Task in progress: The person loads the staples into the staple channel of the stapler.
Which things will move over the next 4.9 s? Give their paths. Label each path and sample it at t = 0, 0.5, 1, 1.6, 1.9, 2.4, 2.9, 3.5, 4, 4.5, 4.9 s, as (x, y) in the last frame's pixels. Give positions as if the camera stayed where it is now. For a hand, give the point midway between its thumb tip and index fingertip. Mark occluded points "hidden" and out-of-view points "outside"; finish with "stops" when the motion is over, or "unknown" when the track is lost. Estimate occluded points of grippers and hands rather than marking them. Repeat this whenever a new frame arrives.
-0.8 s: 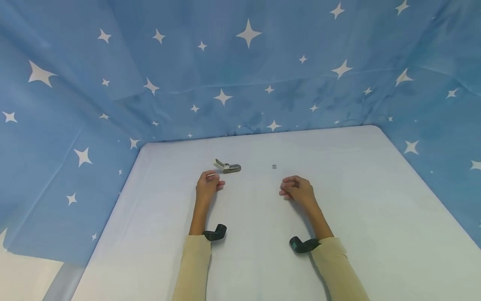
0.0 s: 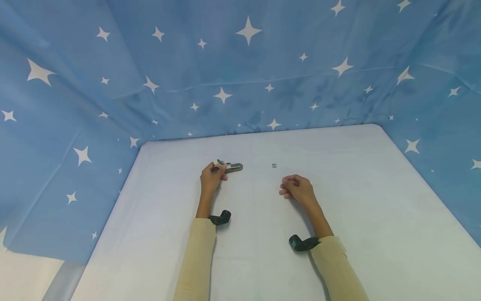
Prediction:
small white and metal stapler: (231, 167) (242, 174) (246, 178) stops
left hand: (228, 165) (236, 171) (242, 177) stops
right hand: (288, 181) (288, 181) (286, 180) (287, 177) (283, 169) stops

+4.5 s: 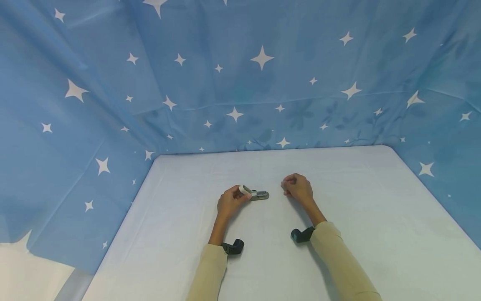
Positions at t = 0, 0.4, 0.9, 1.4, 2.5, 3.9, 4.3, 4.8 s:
short strip of metal staples: (283, 185) (283, 185) (285, 185) (284, 185) (265, 190) (262, 192) (260, 193) hidden
right hand: (289, 182) (289, 183) (290, 181) (289, 182) (269, 190) (266, 193) stops

